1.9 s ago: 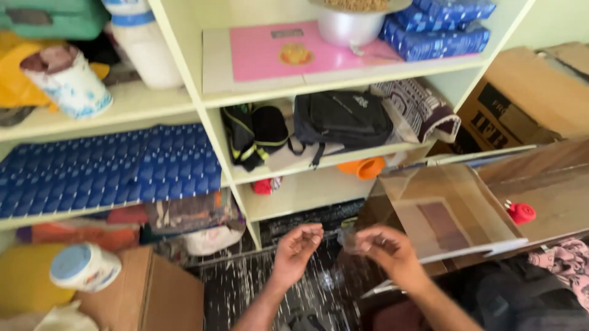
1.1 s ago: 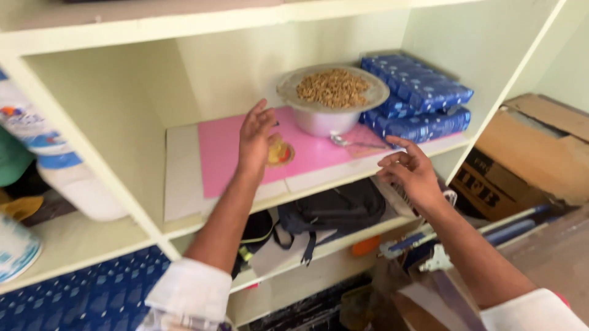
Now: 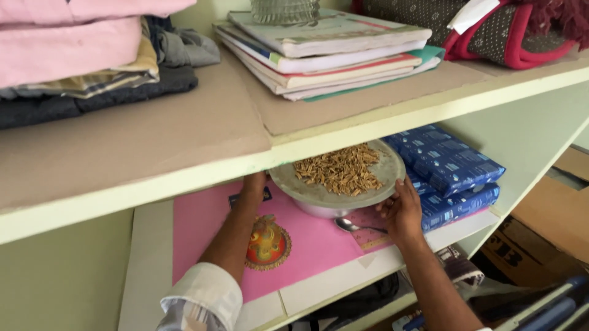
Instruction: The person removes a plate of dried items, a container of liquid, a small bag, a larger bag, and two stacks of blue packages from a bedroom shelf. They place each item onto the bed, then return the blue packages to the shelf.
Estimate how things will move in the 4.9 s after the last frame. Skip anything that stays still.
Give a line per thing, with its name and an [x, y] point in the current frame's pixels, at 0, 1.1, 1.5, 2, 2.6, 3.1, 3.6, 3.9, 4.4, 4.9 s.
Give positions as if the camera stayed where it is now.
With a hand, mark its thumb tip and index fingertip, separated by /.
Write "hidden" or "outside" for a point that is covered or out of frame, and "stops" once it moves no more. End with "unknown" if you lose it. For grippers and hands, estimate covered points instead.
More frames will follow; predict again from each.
metal plate of dried sticks: [337, 172] [337, 173] [339, 175] [347, 195] [368, 260] outside outside outside hidden hidden
left hand: [262, 148]/[266, 148] [259, 148]/[263, 149] [264, 148]/[263, 148] [259, 173]/[266, 182] [261, 224]/[270, 231] [273, 263]/[281, 272] [315, 317]/[321, 325] outside outside outside
right hand: [399, 182]/[392, 169] [402, 181]/[392, 168] [412, 188]/[402, 172] [434, 207]/[414, 189] [481, 272]/[449, 244] outside/[496, 322] outside outside unknown

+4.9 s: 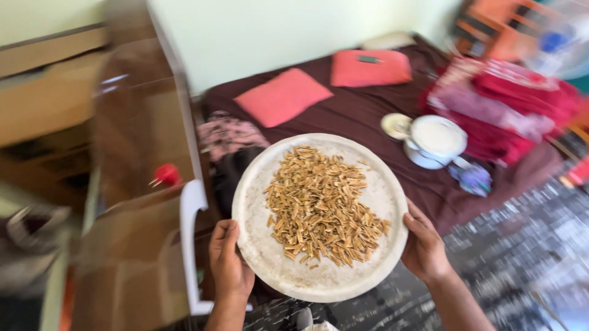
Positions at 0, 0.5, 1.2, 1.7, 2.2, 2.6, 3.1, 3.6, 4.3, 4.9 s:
metal plate of dried sticks: [319, 217] [392, 207] [466, 181] [463, 161] [455, 138] [448, 130] [436, 136] [437, 134] [431, 136] [431, 136]
left hand: [232, 225]/[237, 226] [326, 184]/[330, 186] [419, 159]/[420, 159] [427, 144]/[429, 143] [426, 126]/[426, 126] [425, 122]/[423, 121] [414, 129]/[413, 129] [414, 128]/[412, 129] [444, 168]/[435, 164] [434, 212]/[428, 210]
right hand: [408, 215]/[390, 193] [483, 236]/[471, 224] [543, 200]/[533, 195] [522, 171]/[516, 171] [500, 134]/[496, 135] [484, 123]/[482, 124] [471, 130]/[468, 130] [477, 126]/[472, 127] [469, 147]/[463, 149] [416, 173]/[409, 180]

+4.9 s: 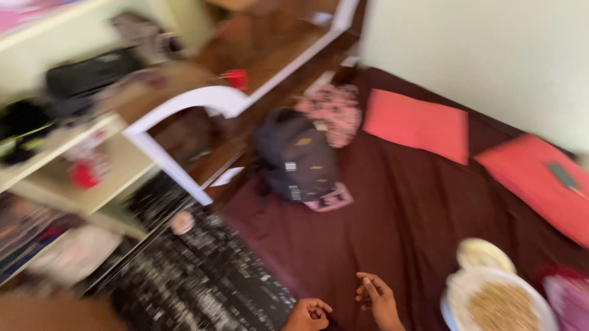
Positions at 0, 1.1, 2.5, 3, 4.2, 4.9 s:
left hand: [330, 318]/[332, 312] [146, 222]/[143, 212] outside outside outside outside
right hand: [365, 275]/[355, 273] [147, 184]/[143, 183] outside outside outside outside

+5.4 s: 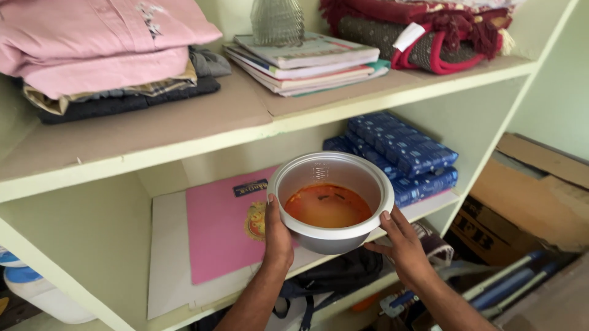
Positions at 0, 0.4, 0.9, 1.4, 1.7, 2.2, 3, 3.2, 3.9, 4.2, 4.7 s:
metal pot of orange liquid: [329, 200] [342, 232] [370, 286] outside outside hidden hidden hidden hidden hidden hidden
left hand: [270, 198]/[281, 191] [280, 224]/[294, 212] [298, 266]/[315, 247] outside/[384, 330] outside outside unknown
right hand: [385, 210]/[385, 202] [404, 248]/[406, 235] [448, 330]/[440, 298] outside outside unknown

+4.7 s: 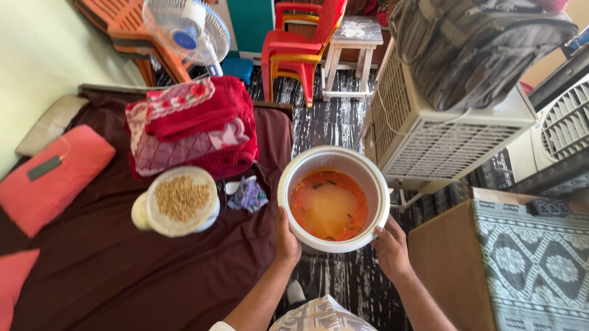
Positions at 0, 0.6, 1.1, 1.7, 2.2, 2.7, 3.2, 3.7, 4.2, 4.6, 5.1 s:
metal pot of orange liquid: [333, 199] [319, 141] [322, 105] [326, 66] [338, 44] [350, 27] [362, 11] [378, 4] [380, 13] [369, 21] [363, 28]
left hand: [280, 209]/[292, 198] [273, 124]/[282, 121] [283, 79]/[292, 79] [297, 25]/[300, 26] [312, 1]/[315, 3] outside outside outside outside outside outside
right hand: [379, 227]/[375, 209] [349, 140]/[347, 132] [348, 85]/[349, 79] [346, 37]/[348, 36] [355, 4]/[360, 6] outside outside outside outside outside outside

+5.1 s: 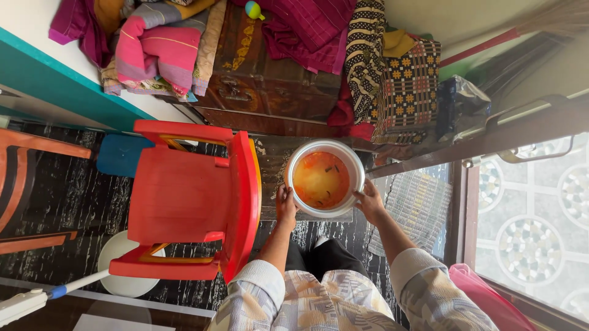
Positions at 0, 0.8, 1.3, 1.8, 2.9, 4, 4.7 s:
left hand: [291, 181]/[293, 176] [289, 183]/[291, 179] [286, 180]/[285, 175] [314, 243]/[315, 235] outside outside outside
right hand: [349, 186]/[356, 172] [347, 190]/[353, 178] [353, 184]/[361, 177] [357, 233]/[354, 225] outside outside outside

